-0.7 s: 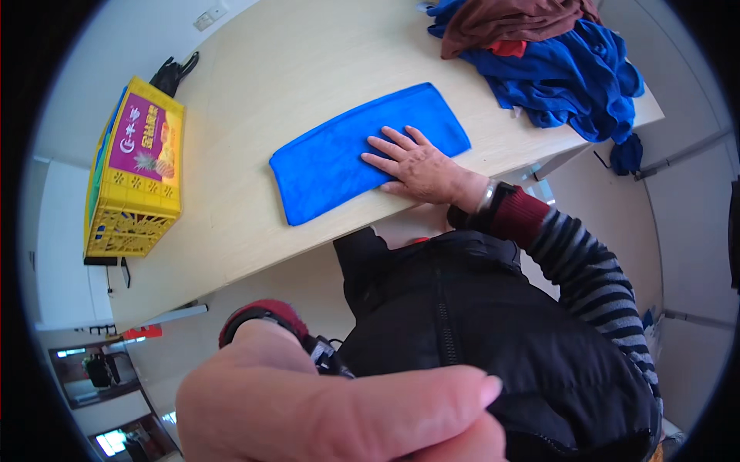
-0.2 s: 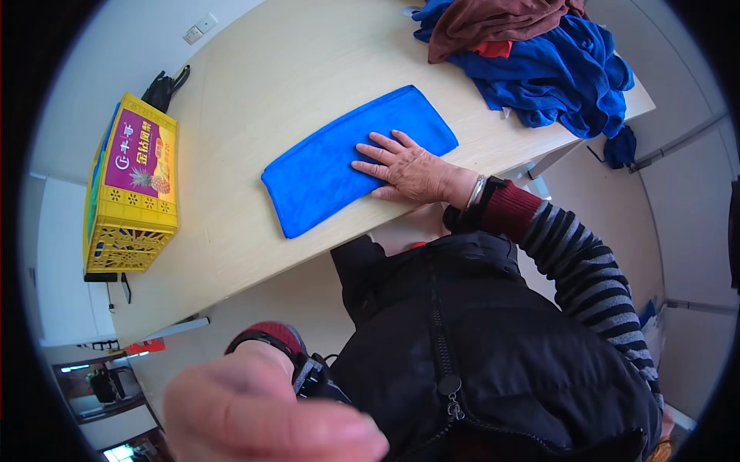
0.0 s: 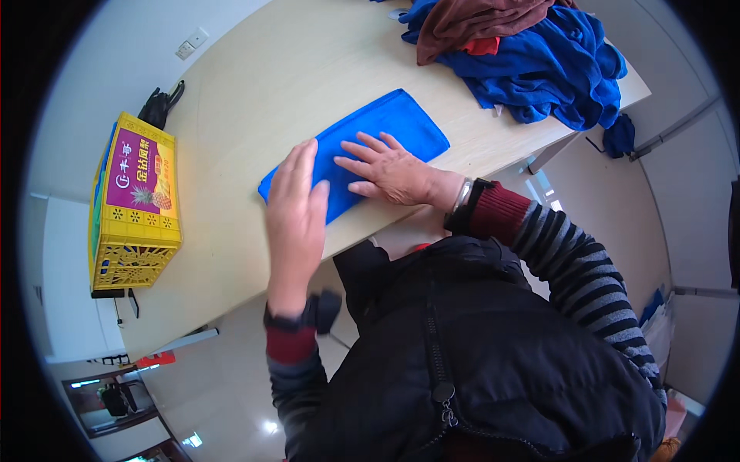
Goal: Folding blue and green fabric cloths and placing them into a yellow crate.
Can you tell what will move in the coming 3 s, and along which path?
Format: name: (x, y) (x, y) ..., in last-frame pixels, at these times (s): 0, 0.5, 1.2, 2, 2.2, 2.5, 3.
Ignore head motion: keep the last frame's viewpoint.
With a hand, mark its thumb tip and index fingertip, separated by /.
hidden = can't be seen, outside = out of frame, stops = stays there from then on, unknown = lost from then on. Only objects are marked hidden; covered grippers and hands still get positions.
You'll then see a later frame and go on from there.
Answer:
folded blue cloth: (345, 148) (345, 148) (345, 148) (345, 148) (345, 148) (340, 166) (327, 168)
right hand: (358, 190)/(344, 160) (393, 161)/(386, 131) (411, 147)/(403, 119) (388, 124)/(384, 98) (360, 145)/(354, 117) (338, 156)/(335, 130) (325, 176)/(320, 147)

